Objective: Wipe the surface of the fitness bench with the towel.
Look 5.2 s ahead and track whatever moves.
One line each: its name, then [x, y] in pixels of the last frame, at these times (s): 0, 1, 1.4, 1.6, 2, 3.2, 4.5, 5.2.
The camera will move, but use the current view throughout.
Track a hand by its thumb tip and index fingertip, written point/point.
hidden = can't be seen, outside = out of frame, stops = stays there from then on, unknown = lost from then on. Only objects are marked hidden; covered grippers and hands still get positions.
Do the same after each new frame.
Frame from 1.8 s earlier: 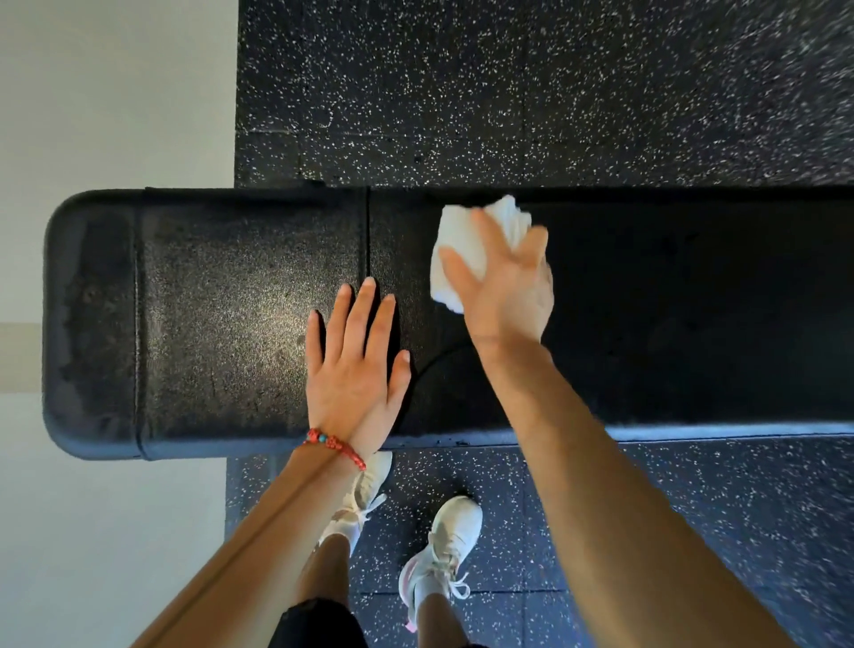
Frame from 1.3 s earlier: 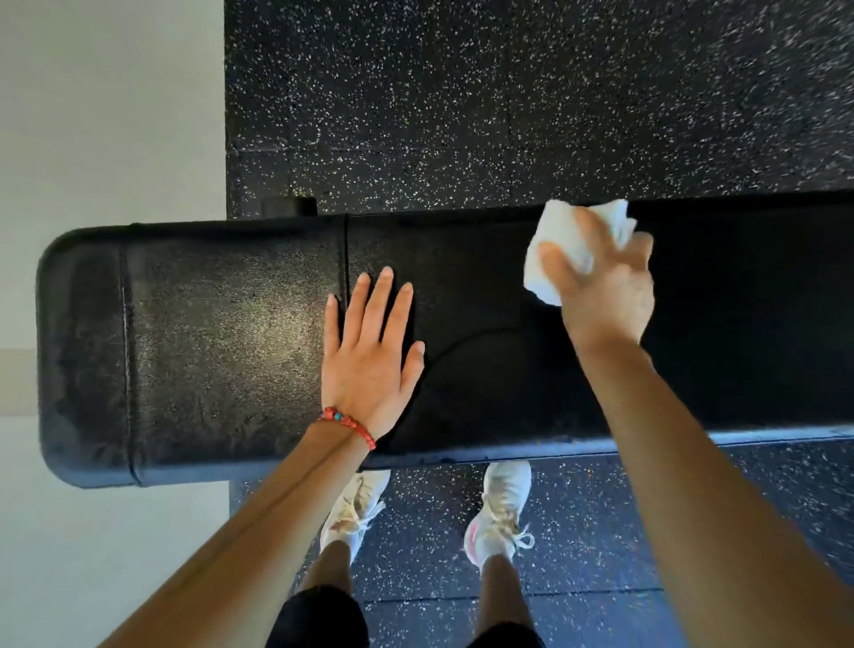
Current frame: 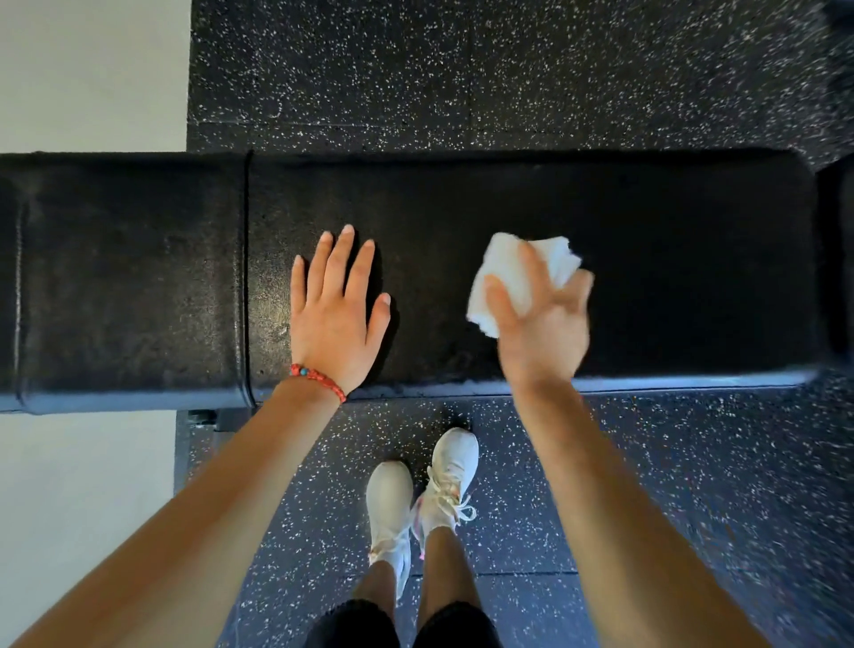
white folded towel: [522, 282] [565, 241] [609, 329] [625, 281] [665, 284] [766, 190] [842, 367] outside
left hand: [382, 290]/[364, 244] [450, 307]/[433, 260] [499, 290]/[481, 244] [522, 282]/[504, 238] [537, 278]/[515, 235] [643, 277]/[629, 230] [727, 288]/[697, 243] [796, 283]/[779, 236]
right hand: [488, 271]/[527, 247] [538, 231]/[570, 198] [573, 326]/[595, 298] [594, 271]/[618, 240] [636, 278]/[654, 251] [742, 177]/[773, 149] [819, 351]/[844, 328] outside

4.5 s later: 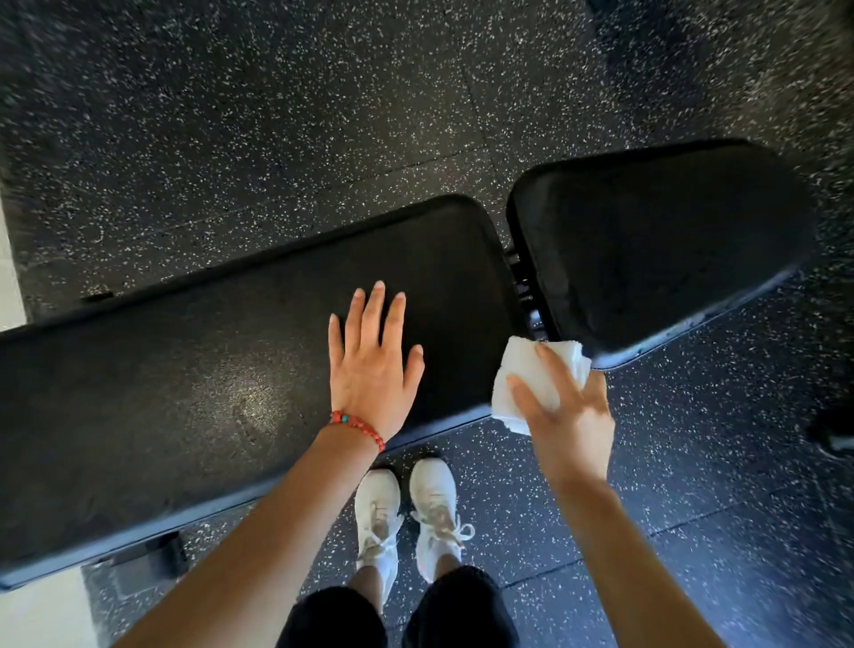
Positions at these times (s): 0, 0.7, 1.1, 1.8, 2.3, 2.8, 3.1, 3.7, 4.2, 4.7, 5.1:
white folded towel: [539, 382] [586, 215] [616, 297] [652, 172] [665, 176] [639, 237] [696, 226] [696, 268] [688, 305] [765, 185] [783, 216]
left hand: [414, 344]/[395, 303] [498, 310]/[476, 270] [500, 298]/[474, 262] [559, 242]/[539, 208] [559, 251]/[538, 214] [561, 258]/[534, 223] [538, 290]/[508, 259] [533, 305]/[505, 274] [602, 310]/[575, 275] [647, 274]/[616, 242] [646, 275]/[615, 242]
right hand: [512, 375]/[540, 343] [559, 212]/[581, 182] [589, 295]/[604, 269] [628, 163]/[648, 144] [645, 169]/[665, 148] [624, 233]/[623, 216] [670, 223]/[681, 198] [675, 267]/[680, 239] [674, 307]/[678, 275] [743, 180]/[758, 152] [754, 218]/[765, 190]

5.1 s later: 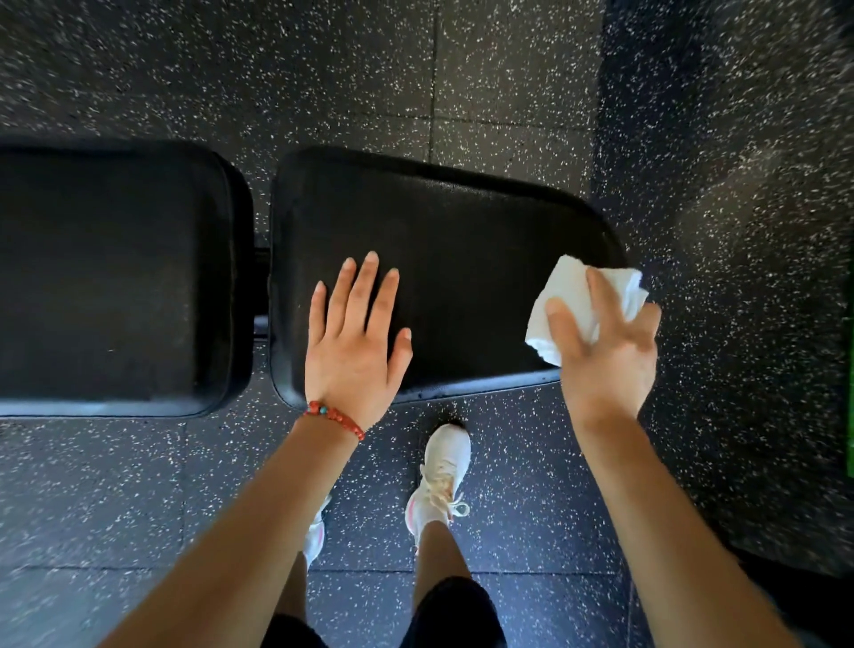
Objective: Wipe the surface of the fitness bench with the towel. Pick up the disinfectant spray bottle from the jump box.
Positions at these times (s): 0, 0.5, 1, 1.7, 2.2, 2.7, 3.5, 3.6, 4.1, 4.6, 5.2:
white folded towel: [584, 309] [600, 232] [565, 411] hidden hidden hidden hidden hidden hidden hidden hidden
left hand: [399, 322]/[383, 270] [398, 322]/[385, 271] [388, 353]/[375, 293] unknown
right hand: [549, 299]/[585, 270] [573, 223]/[608, 189] [541, 396]/[579, 359] unknown

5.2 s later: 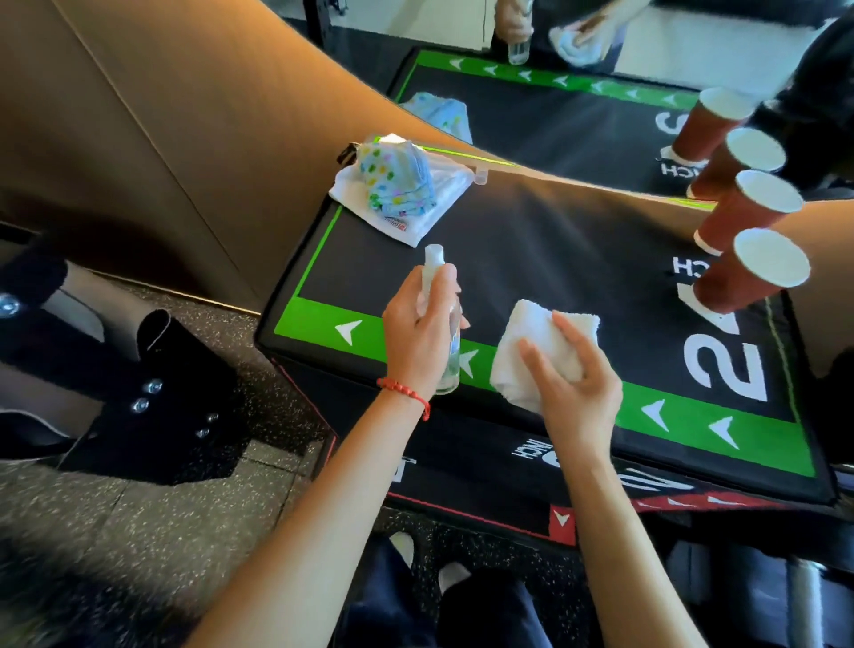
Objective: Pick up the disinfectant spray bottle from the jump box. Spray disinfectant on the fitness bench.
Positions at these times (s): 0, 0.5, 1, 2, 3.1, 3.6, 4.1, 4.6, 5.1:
white folded towel: [543, 353] [397, 426] outside hidden hidden hidden hidden hidden hidden
clear spray bottle: [442, 325] [297, 514] outside outside outside outside outside outside hidden
left hand: [451, 264]/[454, 297] [234, 492]/[299, 504] outside unknown
right hand: [525, 339]/[548, 313] [372, 428]/[372, 390] outside unknown

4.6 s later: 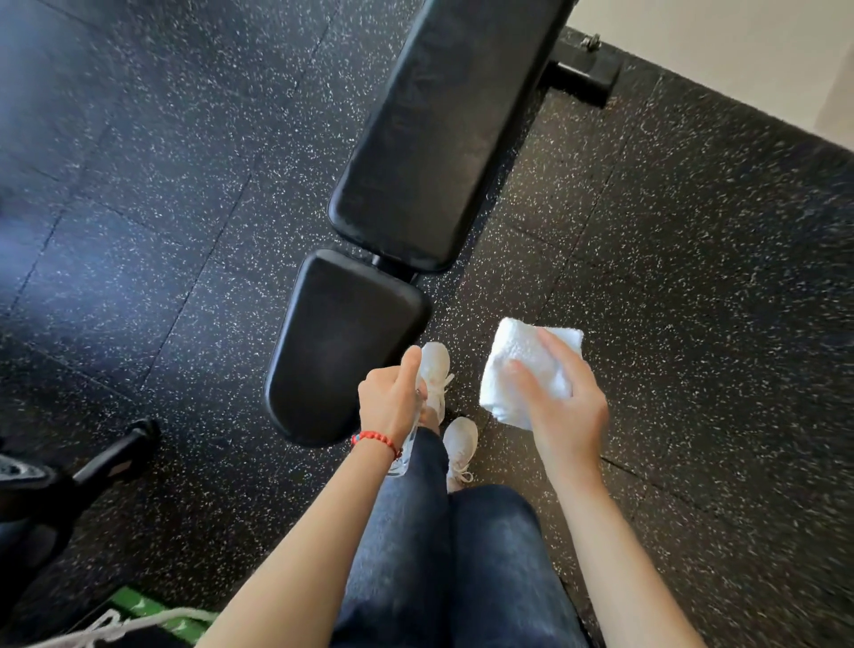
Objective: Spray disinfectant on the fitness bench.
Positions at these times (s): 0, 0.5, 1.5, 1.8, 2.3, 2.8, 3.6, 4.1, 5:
white folded towel: [530, 371] [554, 248] [729, 59] [735, 1] outside outside outside outside outside
clear spray bottle: [408, 425] [441, 313] [583, 172] [602, 97] outside outside outside outside outside
left hand: [416, 345]/[420, 399] [455, 238]/[456, 292] [576, 95]/[594, 152] [596, 25]/[611, 82] outside outside outside outside outside
right hand: [504, 361]/[531, 334] [530, 242]/[561, 210] [701, 57]/[726, 23] [704, 2]/outside outside outside outside outside outside

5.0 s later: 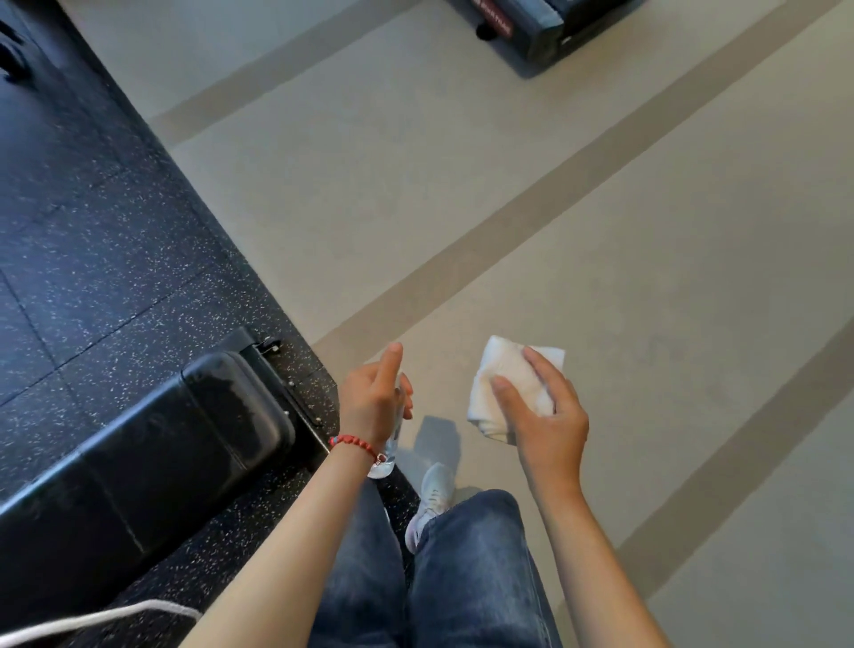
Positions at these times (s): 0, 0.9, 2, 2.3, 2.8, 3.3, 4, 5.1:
white folded towel: [514, 387] [355, 45] outside outside outside outside outside outside
clear spray bottle: [392, 425] [280, 110] outside outside outside outside outside outside
left hand: [399, 344]/[413, 399] [259, 32]/[300, 106] outside outside outside outside outside outside
right hand: [492, 377]/[519, 348] [336, 47]/[346, 13] outside outside outside outside outside outside

